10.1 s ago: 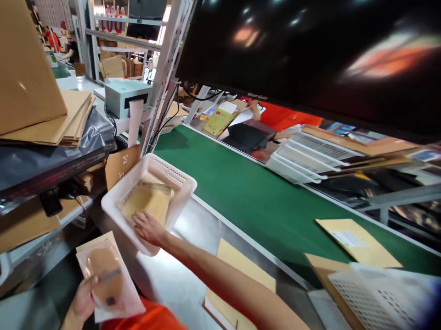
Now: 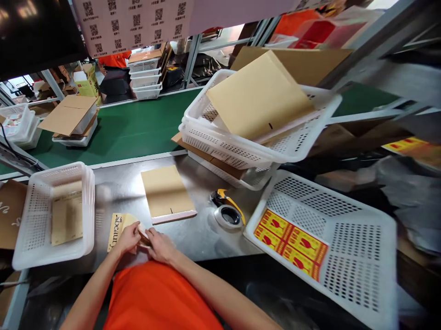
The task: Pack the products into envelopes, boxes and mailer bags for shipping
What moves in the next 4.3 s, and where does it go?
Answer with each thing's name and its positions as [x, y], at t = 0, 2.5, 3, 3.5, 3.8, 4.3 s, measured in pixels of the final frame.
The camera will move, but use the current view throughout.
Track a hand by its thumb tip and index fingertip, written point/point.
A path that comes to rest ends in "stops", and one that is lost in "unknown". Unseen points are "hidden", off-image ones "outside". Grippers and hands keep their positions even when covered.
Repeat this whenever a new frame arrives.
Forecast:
round cork pad in clear bag: [143, 238] [144, 259] [143, 258] hidden hidden hidden
small kraft envelope with beauty logo: [123, 233] [132, 234] [138, 235] [135, 246] [130, 231] [143, 258]
left hand: [138, 234]/[141, 224] [136, 241]/[137, 239] [133, 249]/[127, 237] [131, 268]/[133, 262] [117, 241]/[122, 235] [131, 259]/[137, 263]
right hand: [148, 249]/[143, 234] [150, 249]/[152, 248] [153, 253]/[158, 251] [153, 260]/[159, 257] [144, 229]/[147, 232] [157, 231]/[167, 236]

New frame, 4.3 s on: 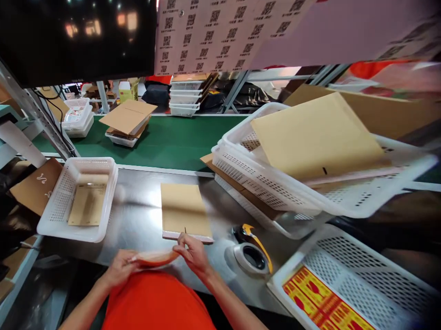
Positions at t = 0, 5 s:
small kraft envelope with beauty logo: [153, 258] [211, 265]
kraft padded mailer: [185, 212] [178, 198]
stack of small kraft envelopes: [88, 203] [201, 273]
left hand: [143, 255]/[146, 262] [183, 215]/[183, 218]
right hand: [173, 238]/[181, 248] [237, 274]/[229, 267]

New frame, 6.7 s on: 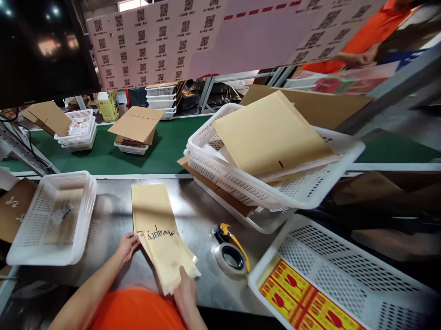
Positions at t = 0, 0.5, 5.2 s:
kraft padded mailer: [152, 211] [146, 220] [138, 244]
left hand: [142, 235]/[138, 235] [151, 261]/[149, 250] [113, 282]/[123, 275]
right hand: [179, 264]/[180, 262] [176, 260]/[176, 258] [191, 313]/[188, 298]

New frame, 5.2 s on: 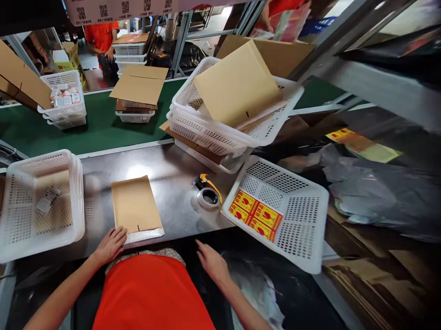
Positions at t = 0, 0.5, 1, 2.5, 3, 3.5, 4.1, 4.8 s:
white shipping label: [48, 199] [48, 199] [48, 199] [53, 198] [73, 213] [133, 238] [133, 233] [145, 251]
left hand: [121, 247]/[129, 238] [119, 243]/[127, 240] [117, 233]/[120, 236] [59, 199]/[54, 195] [76, 203]/[80, 201] [117, 216]/[117, 215] [131, 223]/[130, 228] [135, 231]/[134, 238]
right hand: [189, 244]/[184, 236] [164, 235]/[154, 233] [159, 223]/[157, 227] unknown

